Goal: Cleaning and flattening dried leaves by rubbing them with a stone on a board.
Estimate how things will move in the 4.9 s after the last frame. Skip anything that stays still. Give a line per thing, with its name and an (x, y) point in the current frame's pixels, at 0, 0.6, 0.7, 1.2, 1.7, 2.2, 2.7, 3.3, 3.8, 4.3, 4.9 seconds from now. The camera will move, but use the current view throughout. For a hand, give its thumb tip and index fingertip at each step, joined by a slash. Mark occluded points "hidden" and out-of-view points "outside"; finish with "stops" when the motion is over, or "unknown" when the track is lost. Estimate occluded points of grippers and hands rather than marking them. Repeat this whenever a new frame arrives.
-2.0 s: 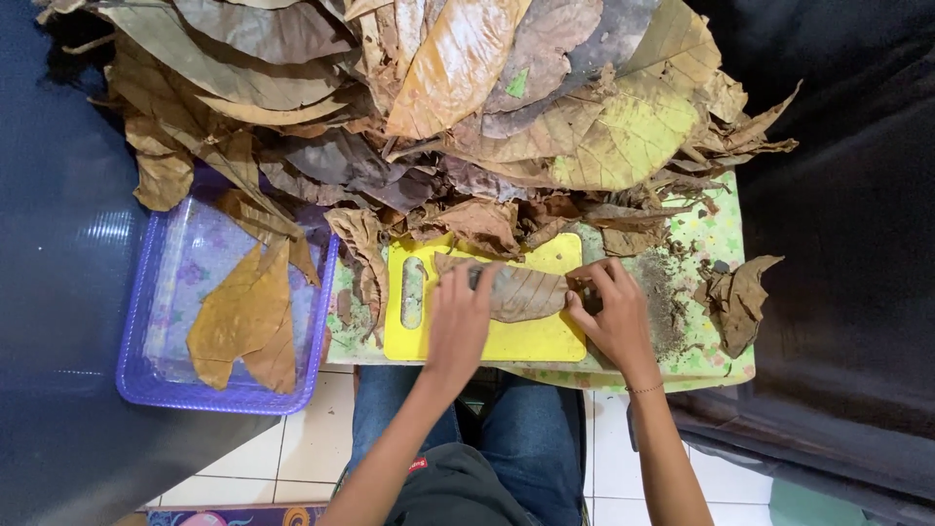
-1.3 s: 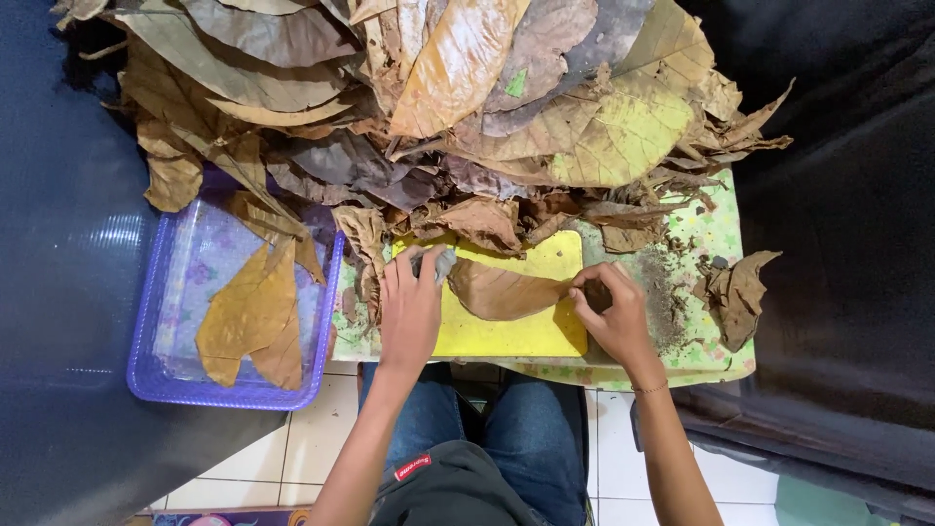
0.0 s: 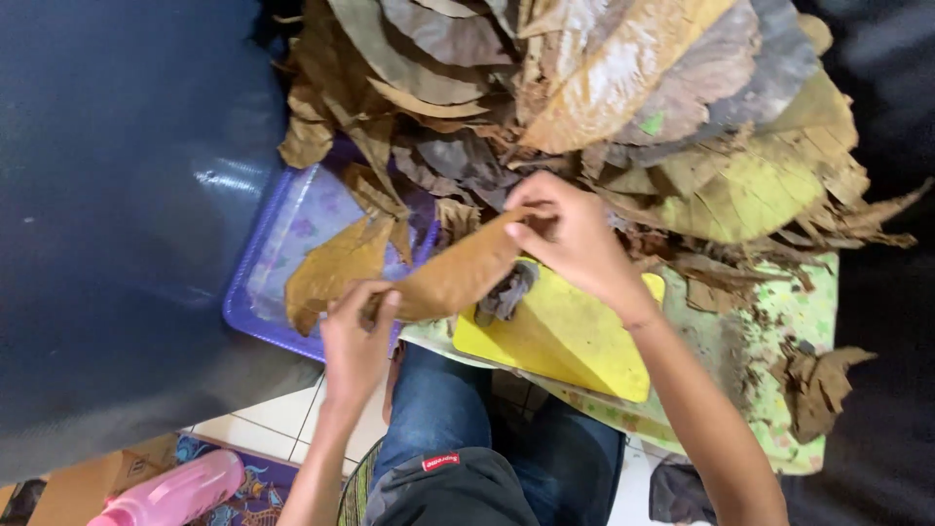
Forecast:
crumpled gray cloth: (505, 294) (505, 294) (505, 294) (505, 294) (505, 294) (505, 294) (505, 294) (505, 294) (505, 294) (505, 294) (524, 272)
ribbed brown folded leaf: (460, 272) (346, 274) (348, 273) stops
glossy orange-brown folded leaf: (617, 70) (617, 70) (617, 70) (617, 70) (617, 70) (626, 65) (621, 63) (643, 69) (621, 307) (598, 336) (589, 333)
left hand: (397, 295)/(400, 293) (305, 315)/(296, 307) (308, 315)/(294, 307) (336, 297)/(319, 276) (499, 224)/(489, 176) (555, 122)/(520, 114) (542, 109)/(519, 79) (541, 125)/(547, 123) (549, 300)/(549, 300) (552, 325)/(543, 327) (529, 295)/(539, 256)
right hand: (509, 231)/(508, 208) (379, 225)/(374, 202) (380, 236)/(374, 214) (530, 305)/(533, 290) (745, 155)/(746, 161) outside outside outside (735, 276)/(733, 273) (680, 313)/(684, 302) (665, 322)/(668, 308)

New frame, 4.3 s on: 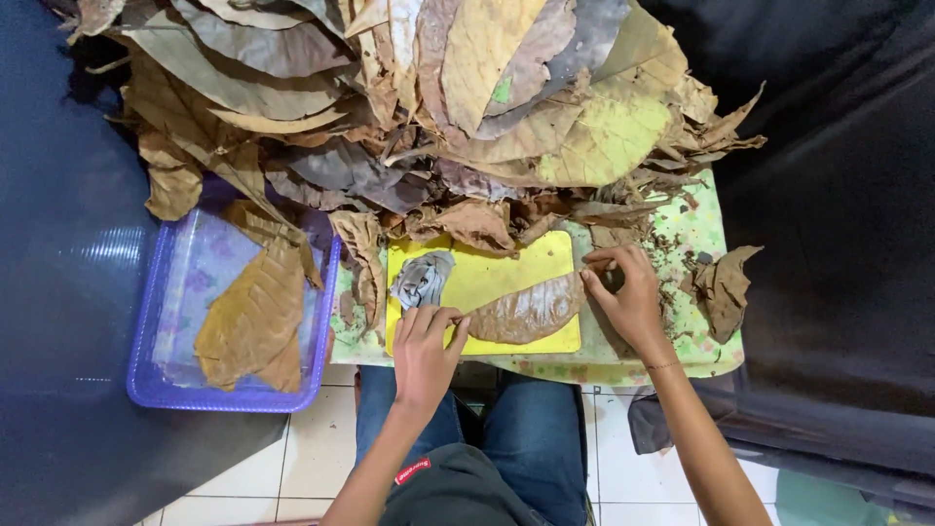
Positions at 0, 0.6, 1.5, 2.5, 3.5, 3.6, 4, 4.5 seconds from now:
crumpled gray cloth: (422, 279) (429, 271) (513, 289) (470, 284) (530, 301) (508, 296) (453, 290) (443, 288)
glossy orange-brown folded leaf: (526, 311) (519, 311) (523, 297) (515, 299) (503, 294) (513, 299) stops
left hand: (468, 315)/(460, 320) (441, 292)/(439, 252) (505, 310)/(534, 281) (468, 307)/(483, 269) (519, 318)/(547, 292) (501, 315)/(527, 288) (452, 308)/(467, 278) (443, 310)/(456, 273)
right hand: (587, 270)/(588, 259) (576, 283)/(576, 269) (573, 287)/(567, 279) (589, 294)/(574, 294) (592, 297)/(574, 293) (590, 298)/(574, 296) (582, 293)/(564, 286) (579, 298)/(573, 300)

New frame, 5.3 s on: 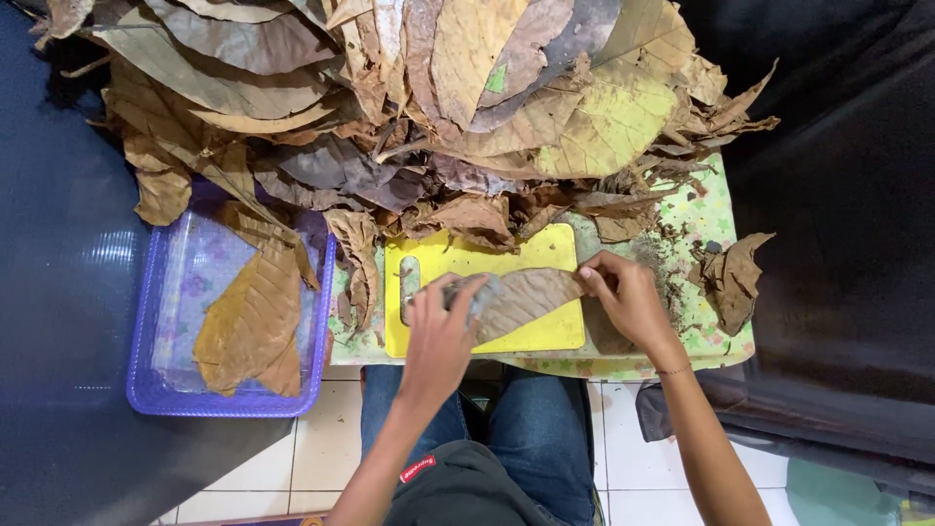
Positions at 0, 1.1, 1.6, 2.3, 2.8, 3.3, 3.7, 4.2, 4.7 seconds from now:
crumpled gray cloth: (470, 294) (542, 297) (465, 279) (448, 287) (436, 281) (430, 284) (420, 302) stops
glossy orange-brown folded leaf: (519, 298) (490, 294) (508, 295) (497, 295) (492, 294) (502, 289) (414, 278) (209, 323) (236, 314)
left hand: (479, 310)/(490, 274) (533, 315)/(558, 285) (465, 304)/(477, 263) (455, 312)/(469, 273) (445, 299)/(436, 264) (450, 317)/(420, 268) (371, 318)/(367, 312) (171, 368)/(162, 354) (227, 348)/(204, 334)
right hand: (585, 270)/(580, 278) (577, 271)/(569, 279) (579, 274)/(572, 282) (565, 282)/(569, 285) (559, 287)/(564, 283) (570, 283)/(571, 270) (435, 220)/(428, 200) (246, 249)/(241, 238) (408, 259)/(404, 251)

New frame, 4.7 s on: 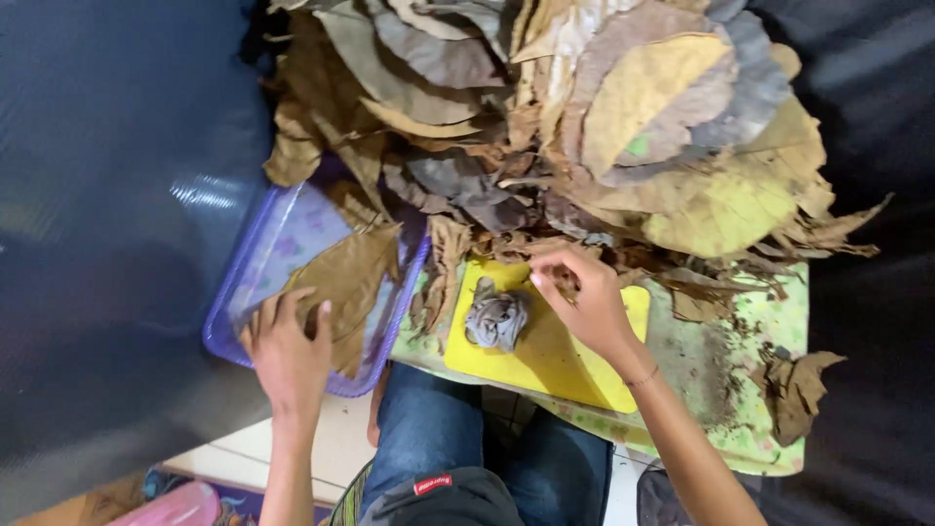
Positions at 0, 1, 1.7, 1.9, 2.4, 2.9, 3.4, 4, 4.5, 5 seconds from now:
crumpled gray cloth: (497, 317) (497, 317) (497, 317) (497, 317) (497, 317) (497, 317) (515, 302) (549, 326) (601, 338) (525, 308)
yellowish-tan folded leaf: (644, 92) (644, 92) (638, 95) (661, 116) (602, 322) (578, 336) (573, 336) (586, 332) (571, 332) (572, 346)
left hand: (330, 311)/(316, 293) (619, 167)/(593, 147) (612, 157)/(588, 154) (601, 155)/(584, 148) (567, 357)/(551, 348) (550, 340)/(527, 310) (526, 321)/(546, 283) (549, 345)/(577, 313) (592, 352)/(624, 329) (520, 329)/(546, 297)
right hand: (534, 278)/(532, 270) (766, 62)/(782, 38) (765, 45)/(774, 46) (815, 83)/(815, 90) (672, 307)/(671, 309) (650, 338)/(656, 331) (642, 344)/(643, 335) (642, 347)/(645, 338) (644, 347)/(646, 336) (641, 343)/(639, 328)

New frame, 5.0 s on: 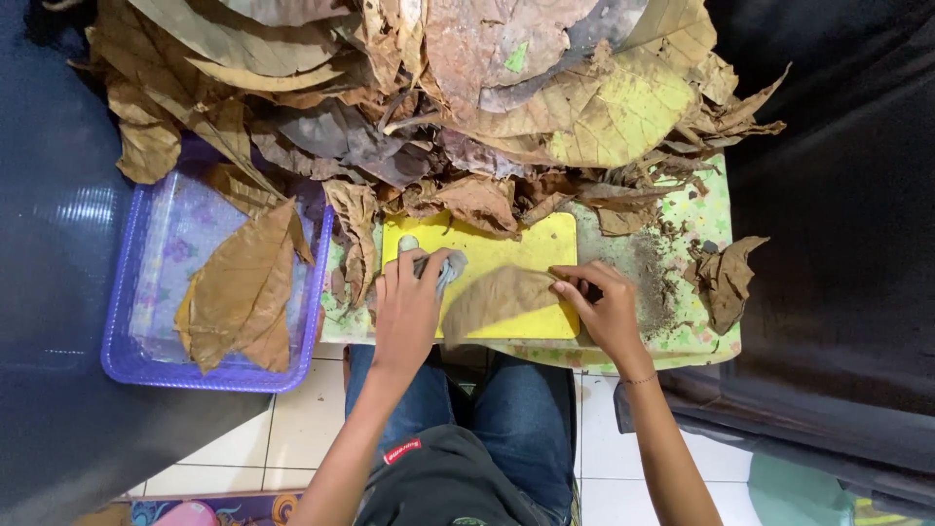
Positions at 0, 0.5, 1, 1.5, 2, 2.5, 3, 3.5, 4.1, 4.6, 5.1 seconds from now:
crumpled gray cloth: (441, 269) (435, 266) (418, 259) (426, 262) (437, 264) (435, 263) (425, 266) (408, 271) (520, 267) (490, 277) (579, 245)
yellowish-tan folded leaf: (498, 297) (493, 307) (507, 265) (514, 270) (514, 270) (514, 270) (514, 270) (514, 270) (489, 256) (533, 265) (511, 273)
left hand: (434, 292)/(450, 254) (436, 289)/(443, 248) (420, 281)/(417, 234) (428, 284)/(424, 239) (443, 280)/(437, 238) (439, 291)/(431, 240) (435, 300)/(401, 249) (413, 314)/(380, 268) (443, 281)/(467, 262) (452, 292)/(467, 285) (457, 306)/(469, 288)
right hand: (558, 279)/(553, 265) (542, 295)/(545, 284) (576, 285)/(567, 276) (576, 295)/(577, 267) (580, 292)/(574, 267) (579, 289)/(578, 266) (561, 282)/(562, 257) (413, 292)/(397, 268) (511, 271)/(517, 241) (482, 295)/(476, 265) (577, 256)/(577, 226)

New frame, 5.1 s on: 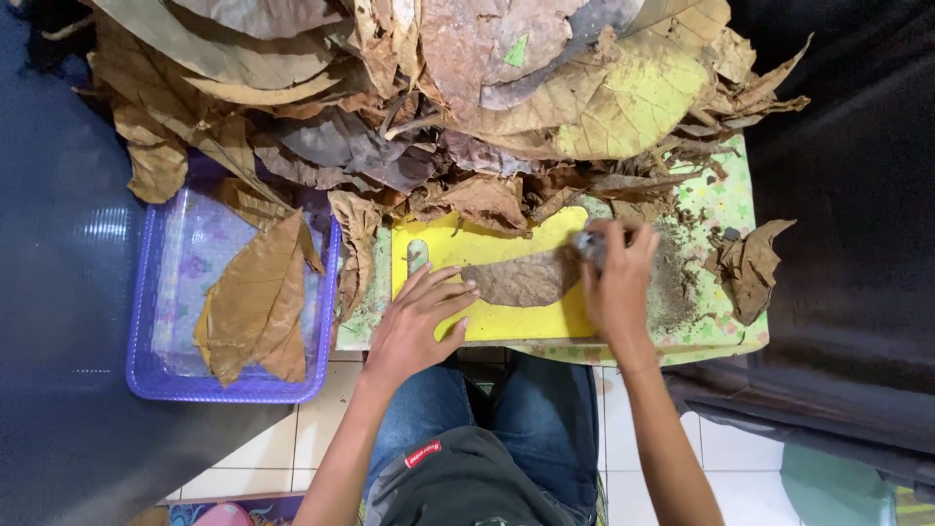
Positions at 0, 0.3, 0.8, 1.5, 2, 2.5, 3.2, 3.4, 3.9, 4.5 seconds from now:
crumpled gray cloth: (592, 245) (517, 280) (506, 283) (531, 276) (516, 279) (610, 247) (604, 268) stops
yellowish-tan folded leaf: (522, 279) (519, 269) (527, 267) (515, 274) (512, 269) (522, 274) (512, 304) (504, 305) (495, 317) (303, 311)
left hand: (467, 317)/(479, 297) (465, 317)/(477, 299) (469, 316)/(476, 301) (465, 318)/(477, 300) (466, 316)/(475, 300) (471, 326)/(476, 301) (466, 324)/(461, 310) (461, 317)/(454, 307) (444, 314)/(443, 304) (242, 338)/(237, 331)
right hand: (590, 257)/(589, 227) (520, 303)/(510, 281) (513, 304)/(495, 275) (522, 291)/(519, 269) (525, 295)/(507, 272) (602, 255)/(606, 227) (571, 275)/(586, 245) (547, 313)/(548, 286) (536, 303)/(540, 295) (346, 261)/(341, 257)

